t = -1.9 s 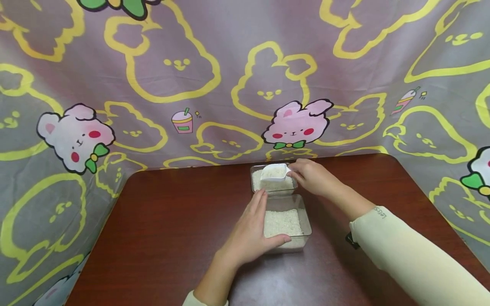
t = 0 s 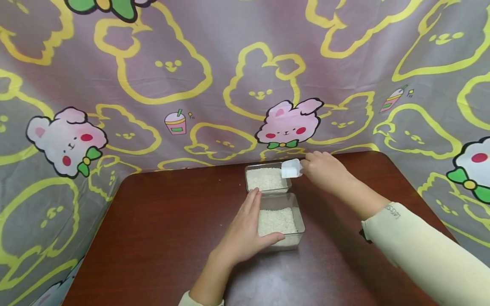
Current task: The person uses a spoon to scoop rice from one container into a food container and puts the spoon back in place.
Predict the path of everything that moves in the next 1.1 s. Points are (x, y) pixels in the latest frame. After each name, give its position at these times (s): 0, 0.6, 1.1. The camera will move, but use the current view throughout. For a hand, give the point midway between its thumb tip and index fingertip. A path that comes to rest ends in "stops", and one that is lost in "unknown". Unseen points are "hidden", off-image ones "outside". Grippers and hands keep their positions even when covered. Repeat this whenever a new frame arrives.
white plastic scoop: (292, 168) (295, 181) (276, 208)
right hand: (304, 170) (310, 184) (288, 208)

